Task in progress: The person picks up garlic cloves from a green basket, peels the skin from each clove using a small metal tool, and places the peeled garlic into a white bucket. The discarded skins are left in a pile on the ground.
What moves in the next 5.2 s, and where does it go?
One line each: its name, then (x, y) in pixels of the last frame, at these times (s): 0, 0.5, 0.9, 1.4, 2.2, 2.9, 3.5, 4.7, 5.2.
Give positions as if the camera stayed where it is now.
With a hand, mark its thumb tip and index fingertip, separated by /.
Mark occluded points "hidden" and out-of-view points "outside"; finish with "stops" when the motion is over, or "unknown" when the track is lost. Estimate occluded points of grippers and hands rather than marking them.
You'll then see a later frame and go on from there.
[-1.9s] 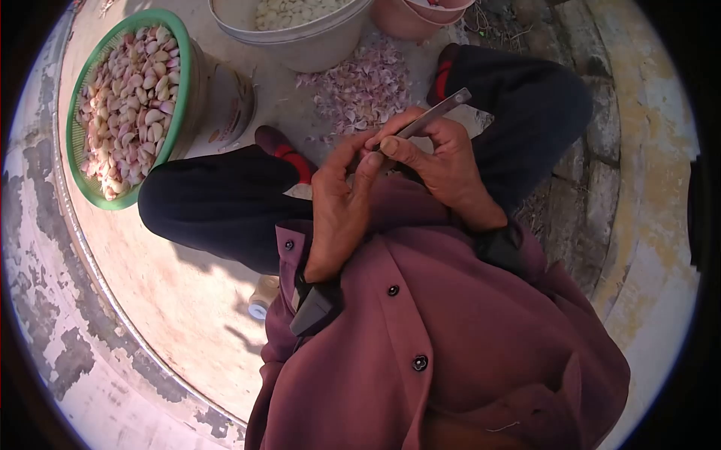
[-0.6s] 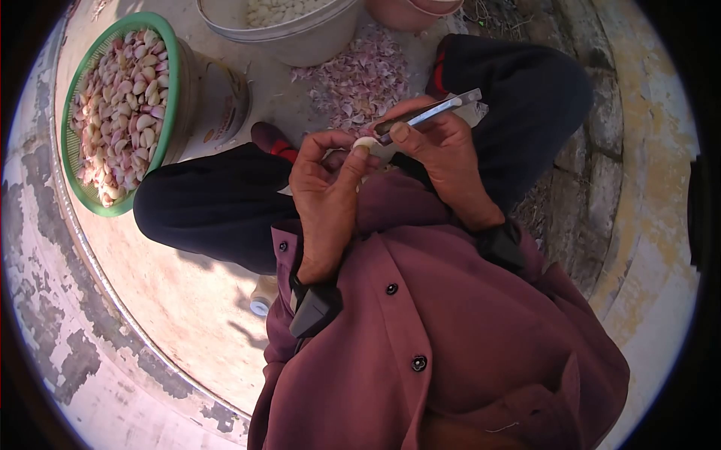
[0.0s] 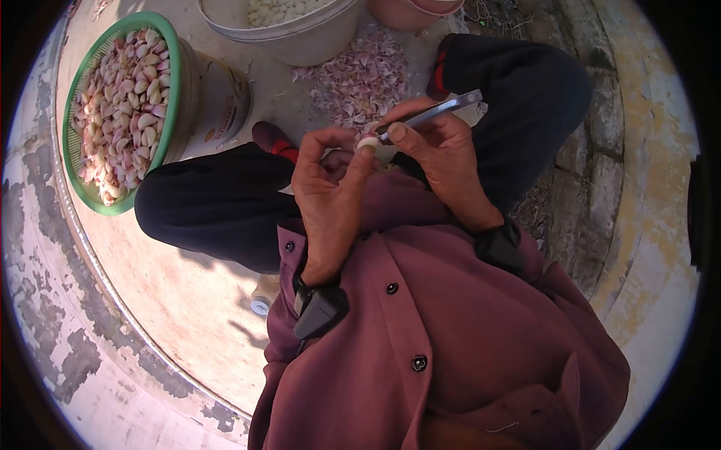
metal tweezers: (430, 115) (426, 112) (445, 102) (440, 104) (395, 92) (370, 96) (368, 95) (403, 51) (384, 57)
garlic clove: (367, 144) (374, 146) (391, 126) (378, 118) hidden hidden hidden hidden hidden
garlic clove: hidden hidden hidden hidden hidden hidden hidden (292, 112) (299, 127)
left hand: (366, 146)/(351, 137) (371, 150)/(358, 137) (345, 137)/(339, 123) (381, 136)/(370, 113) outside (143, 138)/(119, 108) (63, 125)/(72, 131) (299, 76)/(331, 96) (344, 106)/(321, 72)
right hand: (394, 132)/(389, 117) (403, 123)/(395, 120) (430, 103)/(416, 100) (400, 113)/(397, 105) (370, 108)/(367, 108) (352, 112)/(353, 114) (350, 110)/(351, 110) (366, 72)/(354, 75) (348, 76)/(339, 73)

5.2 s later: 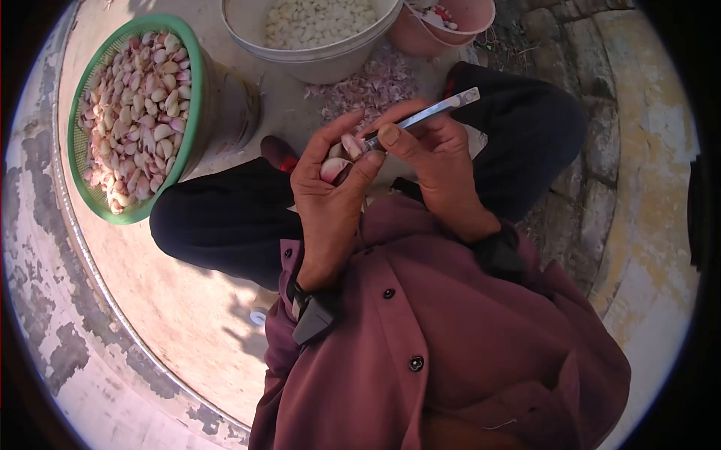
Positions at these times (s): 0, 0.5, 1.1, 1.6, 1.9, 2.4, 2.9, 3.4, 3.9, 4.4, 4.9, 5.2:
metal tweezers: (424, 116) (418, 122) (429, 126) (432, 123) (424, 125) (430, 133) (438, 126) (467, 98) (436, 114) (417, 135) (423, 119) (433, 131)
garlic clove: (353, 146) (346, 140) (365, 154) (373, 156) (364, 159) (361, 153) (374, 163) (302, 72) hidden hidden hidden hidden
garlic clove: (335, 170) (321, 164) (330, 169) (337, 173) (341, 175) (333, 166) (348, 167) (274, 95) (311, 78) (354, 162) (376, 166) (370, 157)
left hand: (379, 155)/(358, 117) (341, 138)/(356, 131) (367, 163)/(369, 134) (372, 165)/(378, 137) (378, 164)/(376, 144) (348, 146)/(349, 142) (372, 155)/(373, 147) (295, 62)/(306, 55) (334, 76)/(333, 63) (368, 164)/(369, 130) (386, 163)/(387, 143) (358, 156)/(360, 150)
right hand: (389, 131)/(379, 125) (389, 135)/(380, 131) (397, 144)/(389, 131) (395, 147)/(392, 138) (394, 141)/(387, 138) (390, 151)/(387, 139) (401, 140)/(397, 129) (434, 102)/(430, 97) (406, 128)/(404, 122) (374, 164)/(368, 148) (398, 139)/(390, 139) (392, 153)/(389, 141)

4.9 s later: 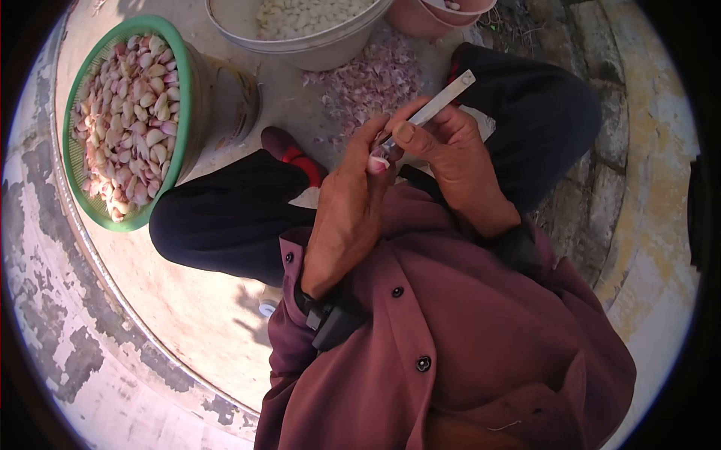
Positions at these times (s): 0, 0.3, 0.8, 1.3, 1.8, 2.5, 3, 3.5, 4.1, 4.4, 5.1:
metal tweezers: (427, 112) (438, 126) (448, 121) (439, 119) (437, 118) (452, 108) (468, 106) (443, 105) (425, 128) (440, 125) (440, 123)
garlic clove: (377, 163) (371, 154) (361, 146) (373, 151) (375, 151) (385, 151) outside hidden hidden hidden hidden
garlic clove: hidden hidden hidden hidden hidden (365, 162) (353, 144) (339, 125) (365, 151) (362, 154) (366, 141)
left hand: (388, 160)/(388, 137) (356, 155)/(359, 147) (357, 141)/(367, 136) (366, 146)/(365, 139) (361, 145)/(362, 138) (396, 150)/(390, 136) outside (347, 122)/(340, 106) (360, 146)/(362, 122) (345, 136)/(356, 133) (344, 130)/(351, 128)
right hand: (399, 137)/(391, 135) (394, 151)/(390, 138) (408, 131)/(407, 111) (397, 142)/(394, 132) (404, 139)/(394, 123) (418, 122)/(412, 117) (438, 114)/(433, 110) (412, 119)/(409, 114) (384, 157)/(378, 137) (400, 151)/(390, 134) (401, 144)/(394, 124)

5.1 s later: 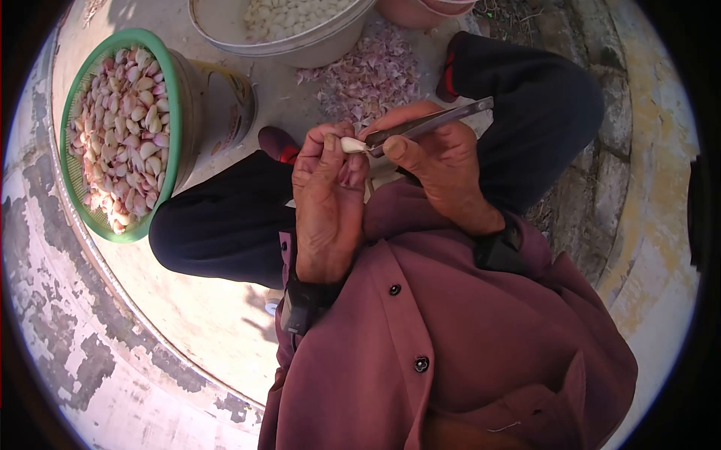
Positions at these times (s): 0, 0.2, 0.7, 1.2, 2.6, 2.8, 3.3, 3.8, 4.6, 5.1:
metal tweezers: (430, 123) (432, 123) (435, 110) (460, 99) (428, 112) (425, 117) (418, 126) (418, 109) (415, 108) (423, 108)
garlic clove: (354, 145) (359, 149) (366, 137) (350, 139) (362, 134) (355, 131) outside hidden hidden hidden
garlic clove: (346, 181) (346, 182) (346, 182) hidden (357, 176) (349, 170) (331, 157) (316, 146) (361, 148) (359, 144)
left hand: (329, 136)/(337, 133) (337, 136)/(344, 133) (327, 134)/(353, 131) (346, 142)/(352, 132) (350, 134)/(364, 120) (345, 121)/(359, 113) outside (298, 131)/(316, 139) (369, 151)/(344, 97) (366, 141)/(342, 89)
right hand: (389, 148)/(381, 126) (394, 149)/(386, 132) (402, 128)/(393, 120) (433, 104)/(425, 98) (404, 127)/(392, 122) (401, 137)/(391, 136) (397, 146)/(390, 149) (387, 127)/(388, 118) (384, 132)/(373, 120) (380, 131)/(373, 114)

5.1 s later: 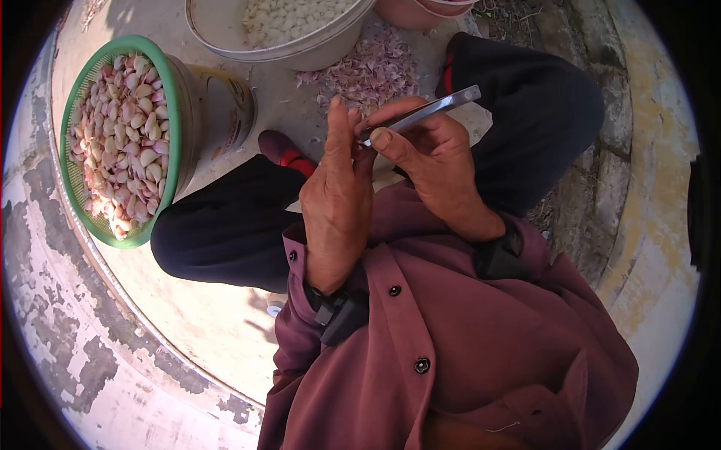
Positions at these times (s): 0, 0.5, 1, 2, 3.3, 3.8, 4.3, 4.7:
metal tweezers: (420, 115) (417, 109) (413, 108) (413, 118) (412, 115) (413, 113) (421, 129) (418, 132)
garlic clove: (357, 151) (355, 146) (329, 145) (358, 151) (351, 149) (348, 148) (351, 152) (361, 156)
left hand: (364, 148)/(339, 97) (374, 152)/(348, 120) (345, 146)/(334, 142) (370, 163)/(353, 142) (362, 154)/(349, 136) (354, 148)/(351, 132) (338, 145)/(348, 137) (352, 145)/(354, 145)
right hand: (377, 139)/(370, 121) (386, 120)/(374, 116) (383, 125)/(374, 118) (376, 141)/(369, 130) (383, 132)/(374, 128) (389, 129)/(377, 122) (383, 156)/(379, 133) (379, 154)/(376, 143)

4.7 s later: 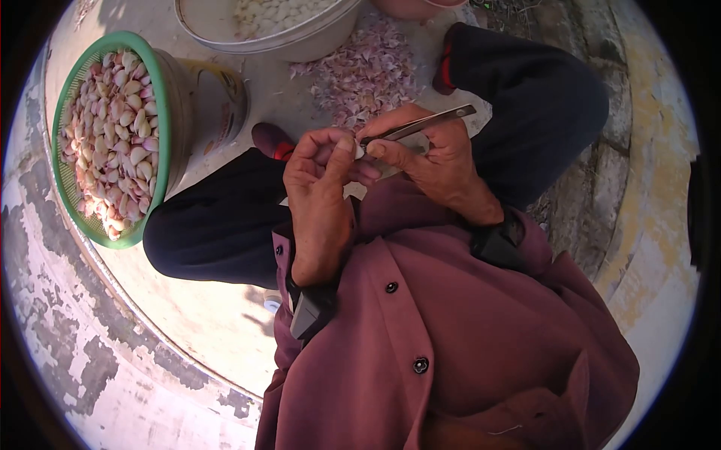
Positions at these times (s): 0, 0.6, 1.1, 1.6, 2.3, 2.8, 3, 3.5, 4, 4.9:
metal tweezers: (417, 125) (427, 94) (402, 100) (393, 100) (389, 106) (387, 107) (386, 108) (467, 134) (455, 154) (457, 160)
garlic clove: (356, 150) (255, 33) hidden hidden hidden hidden hidden hidden hidden hidden
handful of garlic cloves: hidden hidden hidden hidden hidden (53, 184) (69, 175) (362, 151) (368, 212) (353, 196)
left hand: (346, 139)/(349, 138) (241, 33)/(244, 18) (157, 62)/(132, 37) (139, 80)/(133, 65) (114, 136)/(107, 121) (36, 175)/(45, 167) (47, 159)/(63, 127) (347, 139)/(362, 134) (353, 182)/(369, 175) (365, 188)/(358, 168)
right hand: (375, 147)/(372, 136) (392, 110)/(392, 105) (374, 120)/(374, 114) (367, 121)/(367, 115) (365, 126)/(367, 120) (364, 127)/(365, 119) (361, 128)/(361, 121) (401, 169)/(398, 137) (419, 178)/(404, 167) (408, 182)/(402, 161)

